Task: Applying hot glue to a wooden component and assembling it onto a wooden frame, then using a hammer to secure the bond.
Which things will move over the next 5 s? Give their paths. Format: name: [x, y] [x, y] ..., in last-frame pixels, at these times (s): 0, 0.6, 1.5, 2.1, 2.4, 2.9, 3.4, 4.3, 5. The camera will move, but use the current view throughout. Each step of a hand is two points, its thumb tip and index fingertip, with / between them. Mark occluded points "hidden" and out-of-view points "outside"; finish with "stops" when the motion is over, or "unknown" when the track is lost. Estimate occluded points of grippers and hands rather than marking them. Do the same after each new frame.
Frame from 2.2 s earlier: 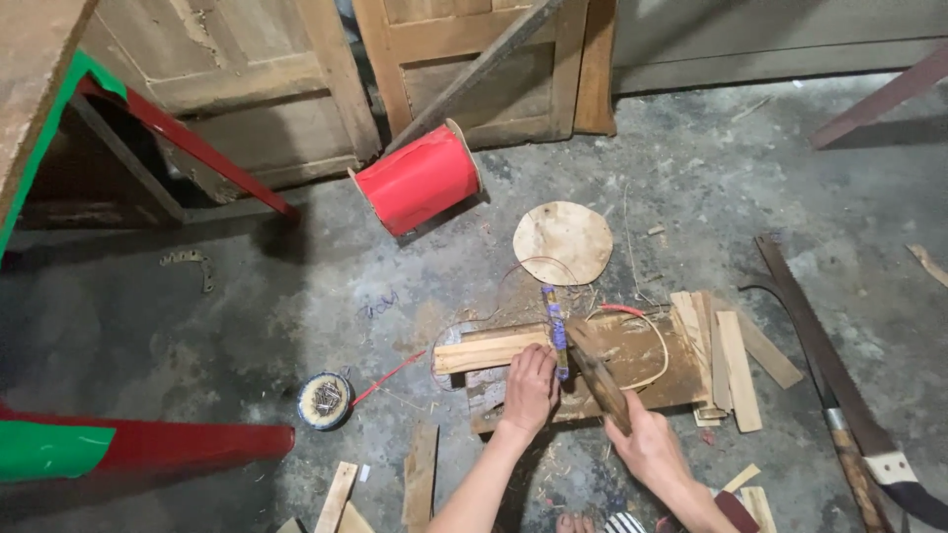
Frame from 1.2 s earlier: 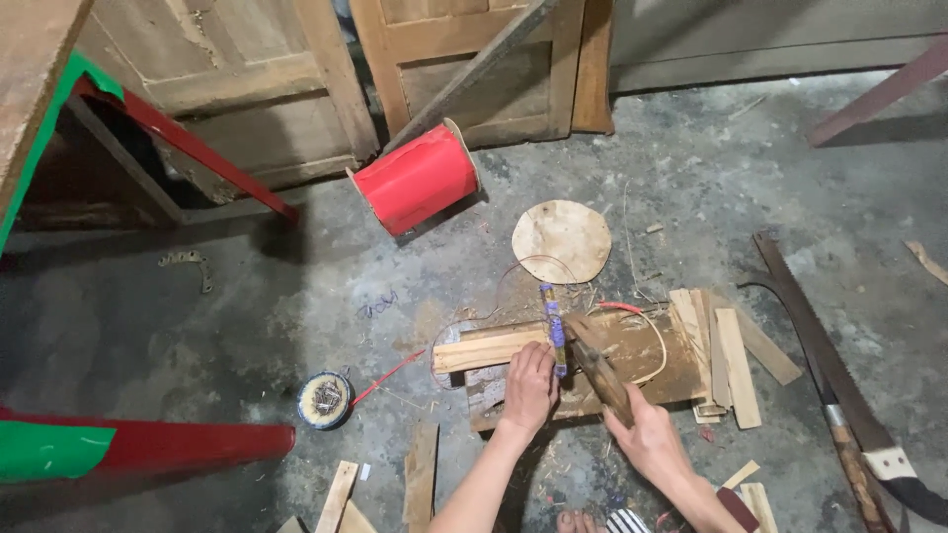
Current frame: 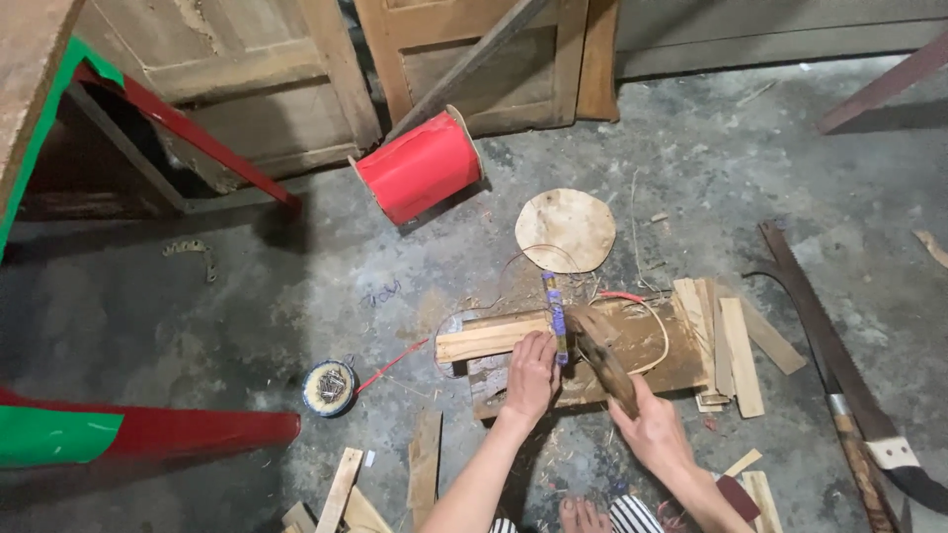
left hand: [554, 364]/[555, 337] [557, 359]/[554, 338] [521, 353]/[517, 324] [518, 353]/[520, 325] [530, 358]/[522, 322] [560, 371]/[555, 349] [555, 369]/[552, 346] stops
right hand: [614, 409]/[625, 382] [628, 404]/[638, 389] [621, 405]/[632, 390] [612, 414]/[627, 397] [609, 420]/[621, 403] [607, 426]/[619, 408] [604, 424]/[614, 409] [599, 417]/[609, 374] [601, 417]/[609, 373]

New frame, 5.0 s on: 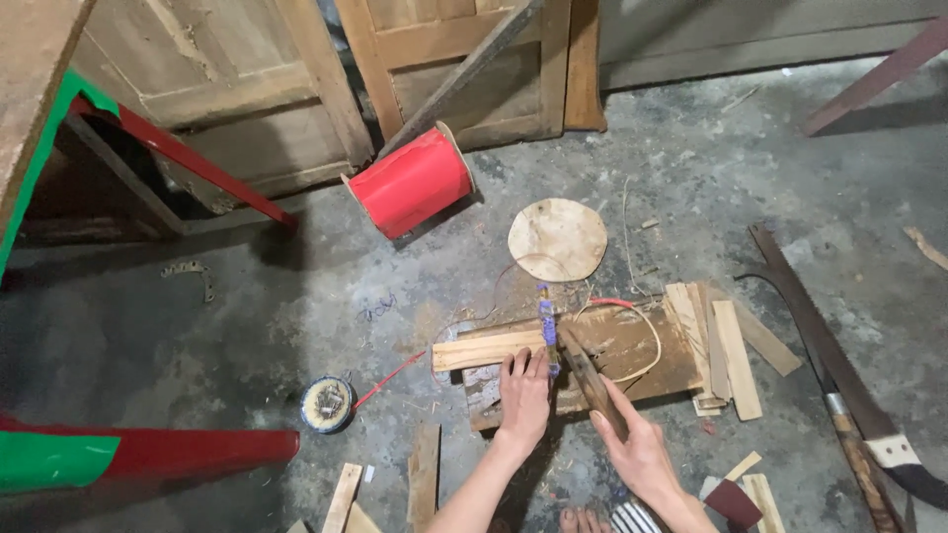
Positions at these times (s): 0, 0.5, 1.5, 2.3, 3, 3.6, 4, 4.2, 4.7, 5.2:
claw hammer with wooden handle: [600, 400] [612, 402] [616, 402] [600, 401] [604, 402] [598, 398] [604, 392] [598, 397] [616, 399] [664, 385]
left hand: [549, 379]/[544, 355] [548, 380]/[544, 353] [542, 378]/[539, 353] [549, 378]/[543, 351] [550, 381]/[547, 352] [548, 382]/[545, 352] [552, 383]/[546, 355] [552, 381]/[544, 356] [549, 378]/[540, 353] [536, 373]/[519, 325]
right hand: [599, 426]/[606, 381] [607, 426]/[618, 385] [608, 424]/[613, 387] [598, 425]/[604, 386] [603, 424]/[610, 385] [602, 419]/[606, 380] [606, 416]/[611, 378] [605, 416]/[608, 377] [613, 415]/[618, 375] [663, 401]/[678, 362]

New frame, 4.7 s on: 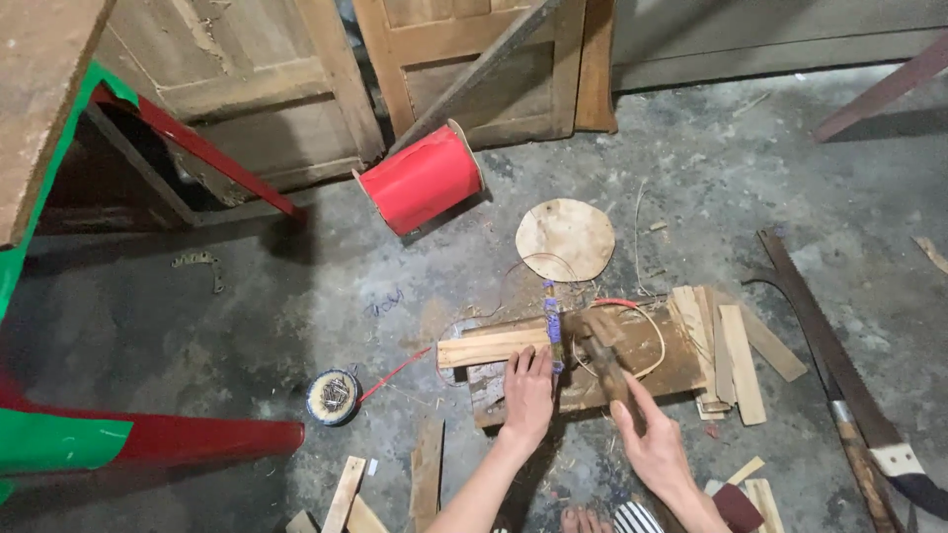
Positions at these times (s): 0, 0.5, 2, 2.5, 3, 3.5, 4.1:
claw hammer with wooden handle: [622, 395] [671, 383] [751, 408] [742, 396] stops
thin bamboo hoop with red section: [621, 342] [621, 342] [612, 443] [546, 472] stops
left hand: [555, 374]/[547, 349] [542, 369]/[527, 320] [584, 498]/[594, 484] [539, 512]/[541, 507] [542, 362]/[551, 343] [557, 361]/[557, 346] [555, 359]/[559, 349]
right hand: [619, 411]/[624, 372] [668, 400]/[684, 362] [737, 414]/[770, 392] [589, 351]/[583, 335] [574, 345]/[566, 331] [569, 340]/[565, 341] [564, 332]/[572, 343]

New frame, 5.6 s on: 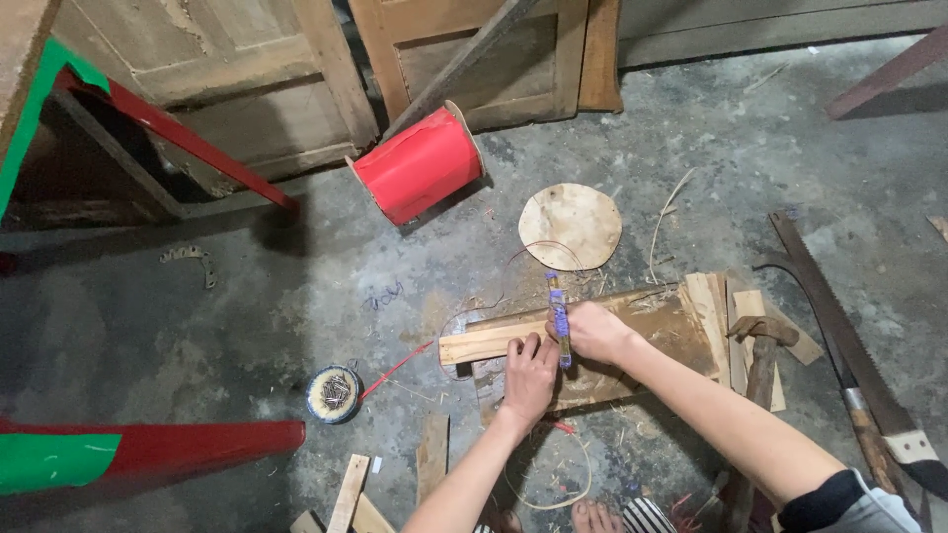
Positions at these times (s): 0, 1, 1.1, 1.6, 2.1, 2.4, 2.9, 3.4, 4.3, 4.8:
claw hammer with wooden handle: [758, 389] [758, 389] [758, 389] [771, 402] [778, 397] [840, 402] [713, 396] [644, 389] [668, 388] [675, 385]
right hand: [564, 332]/[579, 343] [691, 344]/[689, 332] [742, 381]/[743, 367] [728, 426]/[765, 428] [739, 423]/[767, 417] [778, 418]/[793, 423] [636, 413]/[632, 391] [598, 410]/[593, 407] [606, 405]/[602, 413] [608, 409]/[606, 418]

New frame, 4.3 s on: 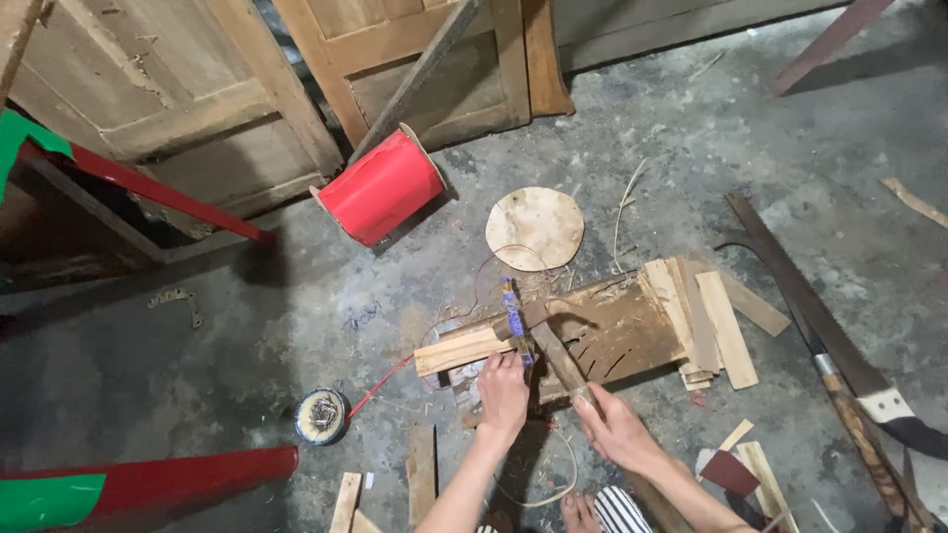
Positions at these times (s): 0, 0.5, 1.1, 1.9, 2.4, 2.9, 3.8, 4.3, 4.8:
claw hammer with wooden handle: [572, 383] [574, 381] [626, 379] [643, 377] stops
left hand: [525, 367]/[521, 359] [525, 365]/[523, 352] [533, 367]/[527, 346] [509, 338]/[507, 322] [507, 338]/[506, 321] [508, 354]/[516, 330] stops
right hand: [575, 405]/[575, 413] [578, 408]/[578, 417] [626, 405]/[614, 405] [634, 401]/[647, 405] [587, 357]/[591, 338] [531, 339]/[532, 325] [545, 336]/[534, 328] stops

